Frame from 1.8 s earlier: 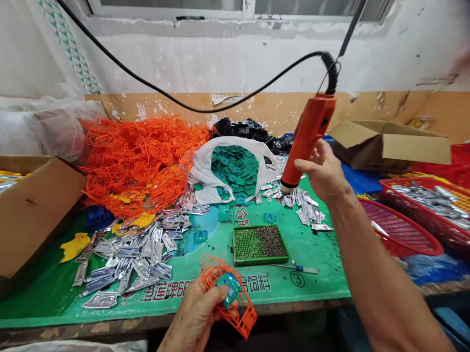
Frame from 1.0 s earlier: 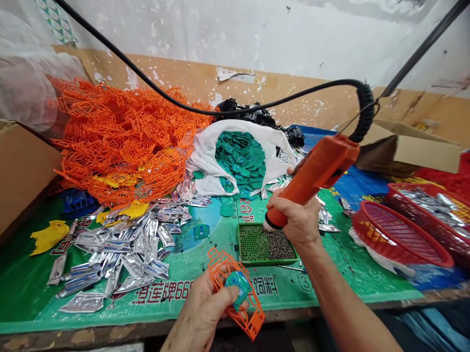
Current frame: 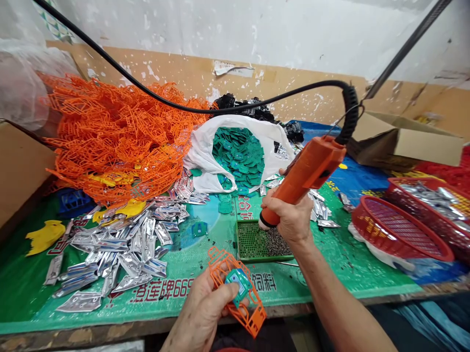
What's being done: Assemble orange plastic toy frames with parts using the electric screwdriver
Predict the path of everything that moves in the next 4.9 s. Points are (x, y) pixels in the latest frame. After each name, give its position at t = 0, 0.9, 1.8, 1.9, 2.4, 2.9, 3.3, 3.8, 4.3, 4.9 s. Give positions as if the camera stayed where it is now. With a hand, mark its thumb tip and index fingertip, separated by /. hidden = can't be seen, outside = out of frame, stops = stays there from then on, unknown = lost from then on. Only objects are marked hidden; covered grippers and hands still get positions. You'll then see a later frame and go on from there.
orange electric screwdriver: (305, 177) (361, 173) (348, 209) (348, 209) (354, 217) (356, 223) (366, 238) (328, 172) (307, 179) (302, 180)
left hand: (243, 283)/(244, 275) (243, 282)/(239, 271) (250, 284)/(244, 272) (250, 284)/(244, 271) (248, 287)/(245, 274) (247, 291)/(243, 275) (248, 292)/(244, 275) (251, 297)/(248, 293) (252, 290)/(250, 288) (246, 286)/(244, 270)
right hand: (263, 197)/(276, 174) (276, 209)/(287, 203) (250, 243)/(266, 244) (250, 245)/(261, 246) (253, 245)/(263, 252) (251, 258)/(265, 252) (253, 268)/(273, 218) (280, 190)/(289, 189) (265, 195)/(272, 193) (261, 197)/(269, 193)

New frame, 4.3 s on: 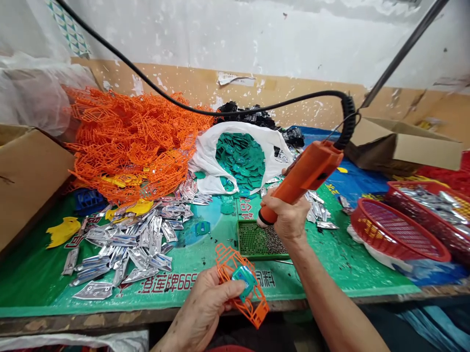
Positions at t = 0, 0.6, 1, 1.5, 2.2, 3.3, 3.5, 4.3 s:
orange electric screwdriver: (303, 180) (298, 181) (297, 181) (367, 206) (358, 211) (356, 218) (383, 206) (304, 186)
orange toy frame with teal part: (242, 284) (238, 280) (237, 277) (235, 275) (234, 276) (234, 278) (230, 273) (235, 276)
left hand: (251, 282)/(250, 281) (245, 278)/(244, 265) (242, 274)/(241, 260) (240, 272)/(241, 258) (240, 272)/(240, 258) (239, 272)/(239, 256) (236, 269)/(235, 259) (237, 267)/(237, 261)
right hand: (264, 195)/(271, 193) (261, 197)/(268, 194) (261, 196)/(269, 194) (296, 233)/(310, 218) (280, 243)/(298, 207) (271, 250)/(290, 202) (285, 238)/(301, 203) (265, 202)/(272, 200)

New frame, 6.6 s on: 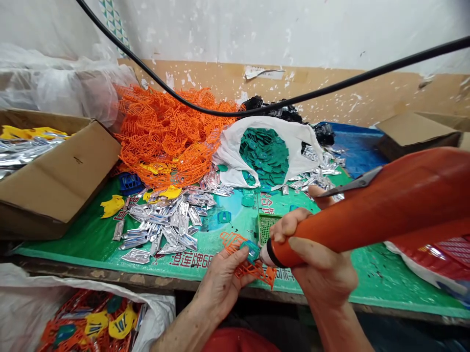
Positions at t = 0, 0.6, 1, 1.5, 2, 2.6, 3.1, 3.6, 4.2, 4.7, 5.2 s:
orange electric screwdriver: hidden hidden hidden (383, 155) (419, 116) stops
orange toy frame with teal part: (249, 258) (249, 259) (254, 263) (252, 269) (256, 261) (245, 264) (239, 255) (245, 249) (246, 242) (261, 247) (268, 256)
silver plastic side panel: hidden hidden hidden hidden hidden (287, 197) (247, 255) (258, 257) (256, 255) (261, 278) hidden
left hand: (254, 247)/(251, 244) (256, 248)/(252, 247) (256, 252)/(256, 249) (257, 259)/(261, 244) (258, 249)/(259, 236) (246, 246)/(247, 235) (242, 241)/(250, 239) (250, 258)/(257, 243) (258, 265)/(263, 253) (248, 273)/(269, 268) (255, 279)/(282, 282)
right hand: (288, 236)/(314, 187) (284, 243)/(303, 196) (322, 217)/(333, 213) (319, 173)/(331, 169) (289, 191)/(292, 187) (281, 199)/(281, 206) (246, 260)/(244, 240) (259, 248)/(258, 245) (258, 257)/(253, 244) (270, 274)/(266, 275) (284, 291)/(276, 289)

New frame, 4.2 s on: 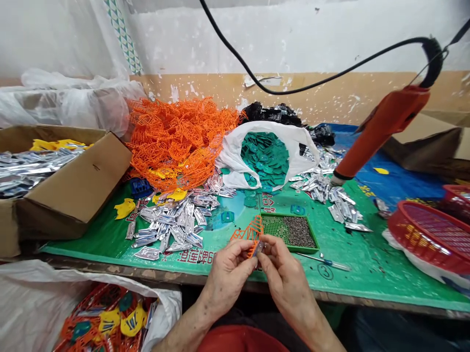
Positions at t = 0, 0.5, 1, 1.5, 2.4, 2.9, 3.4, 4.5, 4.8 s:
orange toy frame with teal part: (248, 238) (262, 242) (268, 250) (269, 254) (269, 256) (269, 257) (268, 258) (274, 252) (278, 256)
silver plastic side panel: (257, 250) (262, 270) hidden hidden hidden hidden hidden (278, 272) (277, 272)
left hand: (259, 259)/(264, 248) (250, 267)/(269, 261) (256, 271)/(282, 273) (259, 279)/(278, 280) (260, 284)/(282, 283) (258, 285)/(278, 284) (260, 286)/(279, 287) (252, 268)/(261, 260) (258, 271)/(270, 274)
right hand: (259, 251)/(255, 241) (271, 267)/(267, 267) (283, 281)/(276, 279) (281, 283)/(274, 288) (280, 286)/(271, 289) (277, 284)/(271, 286) (277, 287)/(271, 290) (287, 276)/(282, 270) (289, 284)/(287, 274)

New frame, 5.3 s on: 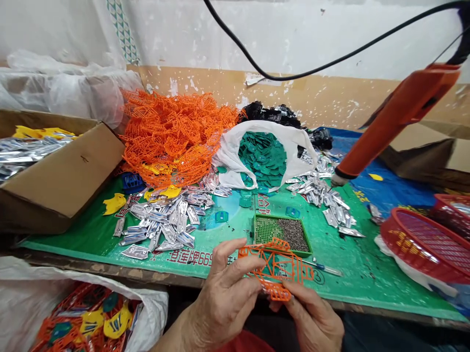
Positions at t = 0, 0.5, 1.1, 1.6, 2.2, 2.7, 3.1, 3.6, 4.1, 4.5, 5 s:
orange electric screwdriver: (393, 119) (393, 119) (393, 119) (393, 119) (393, 119) (393, 119) (393, 119) (393, 119) (393, 119) (327, 127) (320, 172)
orange toy frame with teal part: (275, 267) (275, 271) (277, 268) (273, 264) (272, 269) (264, 270) (258, 284) (242, 284) (241, 287) (239, 286) (245, 285)
silver plastic side panel: (270, 288) (272, 291) (268, 283) (264, 278) (261, 289) (259, 297) (258, 303) (246, 267) (246, 271) (246, 267) (253, 269)
left hand: (249, 280)/(265, 291) (251, 283)/(264, 295) (247, 273)/(262, 283) (249, 280)/(265, 283) (251, 284)/(266, 288) (253, 288)/(262, 294) (252, 305)/(256, 323) (254, 269)/(250, 279) (255, 270)/(251, 283) (257, 268)/(257, 276) (260, 267)/(258, 277)
right hand: (283, 298)/(282, 287) (286, 300)/(283, 286) (283, 301)/(275, 285) (276, 297)/(273, 283) (279, 298)/(274, 287) (274, 299)/(267, 296) (259, 301)/(264, 318) (280, 240)/(280, 227) (345, 136)/(400, 112) (309, 136)/(317, 124) (287, 185)/(295, 171)

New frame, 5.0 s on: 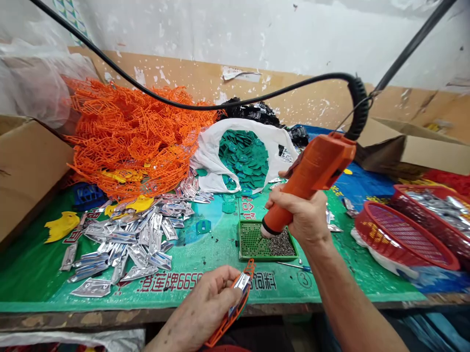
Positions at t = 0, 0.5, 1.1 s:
right hand: (271, 192)/(278, 175) (270, 197)/(277, 189) (268, 200)/(277, 189)

